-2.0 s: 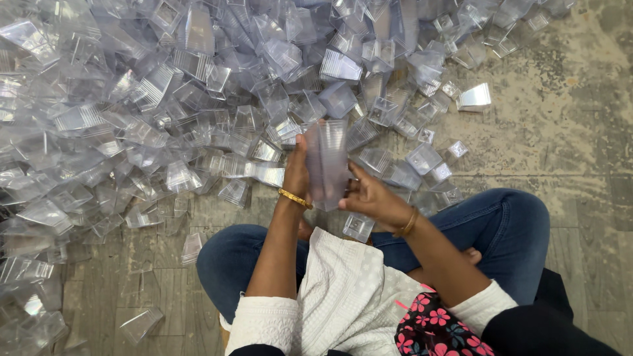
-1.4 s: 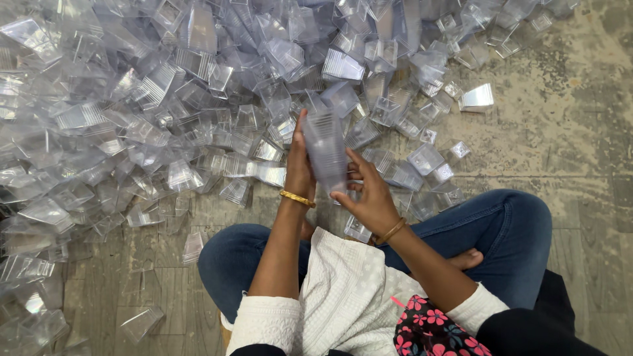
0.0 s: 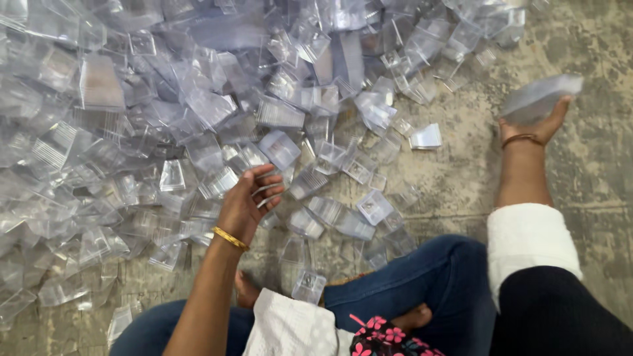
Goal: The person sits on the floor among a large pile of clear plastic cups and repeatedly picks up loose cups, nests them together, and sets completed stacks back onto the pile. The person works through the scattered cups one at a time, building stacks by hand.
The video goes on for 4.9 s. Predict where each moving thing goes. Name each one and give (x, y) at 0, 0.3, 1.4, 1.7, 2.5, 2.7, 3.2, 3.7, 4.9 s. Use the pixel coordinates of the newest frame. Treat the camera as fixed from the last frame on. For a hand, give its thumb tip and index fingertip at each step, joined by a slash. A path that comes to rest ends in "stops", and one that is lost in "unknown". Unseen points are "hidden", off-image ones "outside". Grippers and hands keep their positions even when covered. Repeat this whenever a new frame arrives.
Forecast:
stack of clear plastic cups: (539, 98) (559, 68) stops
stack of clear plastic cups: hidden hidden (306, 195) (298, 193) (280, 190) (292, 204) (262, 185) (301, 221) (263, 224)
left hand: (248, 170)/(269, 167) (270, 164)/(288, 166) (302, 176)/(311, 174) (291, 168)/(301, 170) (275, 159)/(283, 164) (303, 178)/(307, 172) (253, 155)/(268, 157) (306, 182)/(314, 166) (263, 185)/(268, 183)
right hand: (556, 86)/(534, 85) (369, 162)/(370, 155) (348, 157)/(346, 149) (354, 165)/(355, 148) (348, 192)/(352, 157) (345, 209)/(344, 168) (335, 183)/(329, 149) (337, 217)/(325, 171) (341, 200)/(333, 194)

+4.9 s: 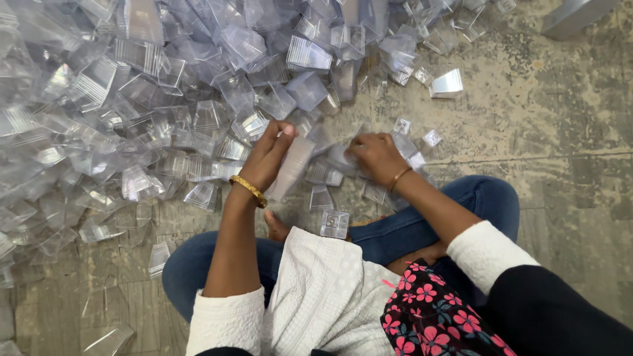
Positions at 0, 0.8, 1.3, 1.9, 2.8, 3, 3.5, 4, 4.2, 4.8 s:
stack of clear plastic cups: (292, 166) (280, 169) (289, 167) (306, 149) (320, 164) (339, 166) (507, 104) (549, 37) stops
stack of clear plastic cups: hidden hidden hidden hidden hidden hidden hidden (317, 172) (304, 136) (303, 140)
clear square plastic cup: hidden (394, 148) (394, 148) (394, 148) (394, 148) (394, 148) (394, 148) (394, 148) (388, 138) (383, 113)
left hand: (289, 132)/(292, 134) (257, 126)/(278, 124) (288, 137)/(285, 131) (282, 121)/(294, 100) (286, 126)/(320, 116) (303, 133)/(328, 126) (300, 195)/(308, 182) (313, 186)/(318, 155) (310, 149)/(296, 119) (295, 116)/(304, 122)
right hand: (360, 155)/(353, 149) (344, 178)/(344, 149) (355, 162)/(365, 133) (347, 164)/(324, 148) (317, 220)/(319, 140) (344, 211)/(353, 151) (541, 89)/(515, 76) (402, 191)/(420, 132) (378, 183)/(398, 129) (347, 181)/(345, 166)

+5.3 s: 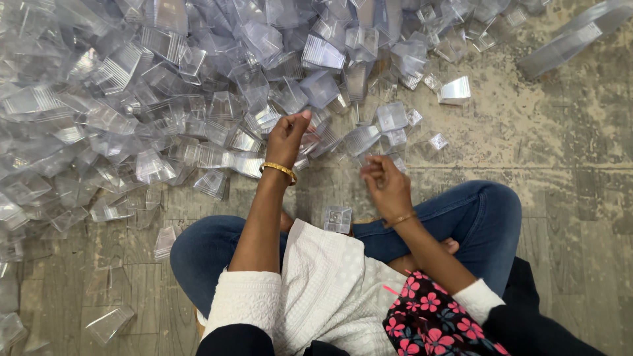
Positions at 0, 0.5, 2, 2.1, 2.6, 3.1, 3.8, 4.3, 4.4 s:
stack of clear plastic cups: (312, 135) (315, 138) (318, 145) (325, 157) (312, 144) (306, 140) (305, 139) (308, 140) (310, 143)
clear square plastic cup: (362, 139) (362, 139) (388, 126) (379, 132) hidden hidden hidden hidden hidden
left hand: (307, 115)/(307, 118) (323, 144)/(302, 135) (317, 129)/(321, 138) (334, 142)/(336, 135) (304, 115)/(306, 121) (296, 114)/(297, 119) (294, 109)/(293, 113) (298, 116)/(300, 120) (303, 121)/(302, 124)
right hand: (364, 174)/(366, 157) (352, 157)/(352, 146) (396, 129)/(391, 125) (384, 136)/(379, 133) (364, 182)/(372, 173) (351, 120)/(365, 112) (344, 137)/(345, 115) (373, 180)/(381, 176) (367, 187)/(374, 181)

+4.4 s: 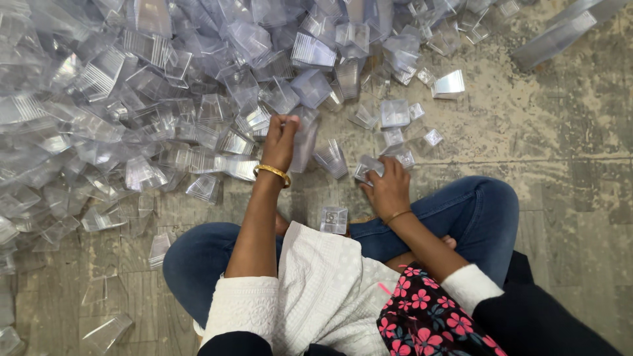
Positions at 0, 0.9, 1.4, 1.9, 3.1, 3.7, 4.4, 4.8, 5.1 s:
stack of clear plastic cups: (304, 142) (311, 151) (313, 150) (324, 186) (309, 168) (313, 163) (315, 148) (319, 126) (305, 138)
clear square plastic cup: (394, 114) (384, 124) (382, 142) (370, 159) hidden hidden hidden hidden hidden
left hand: (296, 120)/(295, 123) (309, 124)/(311, 120) (309, 124)/(310, 122) (339, 158)/(346, 152) (309, 131)/(307, 132) (309, 128)/(310, 122) (287, 111)/(304, 97) (294, 111)/(281, 85) (272, 113)/(289, 92)
right hand: (363, 185)/(370, 178) (374, 137)/(390, 104) (376, 149)/(392, 129) (374, 173)/(368, 164) (372, 130)/(367, 119) (353, 145)/(360, 131) (331, 189)/(323, 165) (323, 181)/(342, 151) (315, 193)/(328, 152)

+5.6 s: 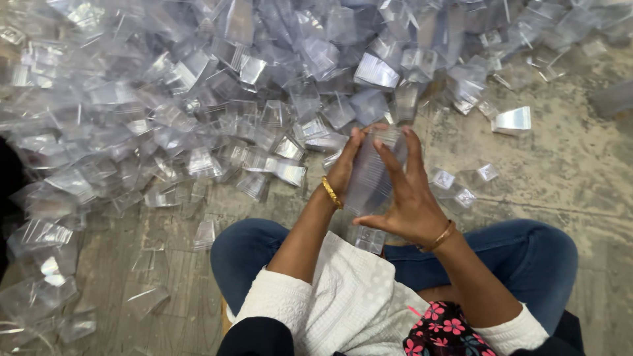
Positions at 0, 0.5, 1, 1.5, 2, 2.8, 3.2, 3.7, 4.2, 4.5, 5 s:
stack of clear plastic cups: (375, 171) (528, 143) outside hidden hidden hidden hidden hidden hidden hidden hidden
stack of clear plastic cups: hidden hidden hidden hidden hidden (375, 180) (378, 180) (370, 178) (361, 164) (370, 167) (358, 170)
shiny clear plastic cup: (512, 121) (512, 121) (512, 121) (529, 73) hidden hidden hidden hidden hidden hidden hidden
left hand: (352, 130)/(384, 131) (326, 136)/(348, 132) (308, 150)/(327, 154) (230, 150)/(204, 155) (326, 131)/(307, 118) (380, 198)/(371, 157) (381, 200)/(380, 159) (382, 200)/(378, 159) (376, 177)/(353, 144) (384, 186)/(368, 150) (355, 152)/(346, 150)
right hand: (354, 225)/(378, 143) (569, 151)/(545, 138) outside (481, 91)/(496, 71) (439, 146)/(445, 125) (400, 192)/(400, 171) (393, 197)/(396, 174) (411, 189)/(414, 172) (429, 130)/(424, 126) (418, 147)/(411, 148) (423, 177)/(424, 170)

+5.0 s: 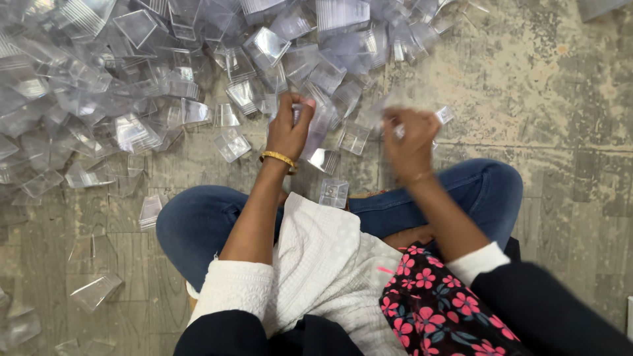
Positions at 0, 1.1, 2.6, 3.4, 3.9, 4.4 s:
stack of clear plastic cups: (316, 124) (313, 146) (318, 145) (308, 102) (303, 115) (313, 131)
left hand: (311, 104)/(302, 103) (317, 122)/(309, 117) (316, 110)/(322, 111) (275, 80)/(277, 55) (256, 81)/(302, 67) (293, 93)/(315, 79)
right hand: (383, 127)/(383, 119) (357, 90)/(361, 85) (391, 100)/(401, 61) (320, 156)/(329, 122) (306, 177)/(328, 97) (311, 189)/(343, 99)

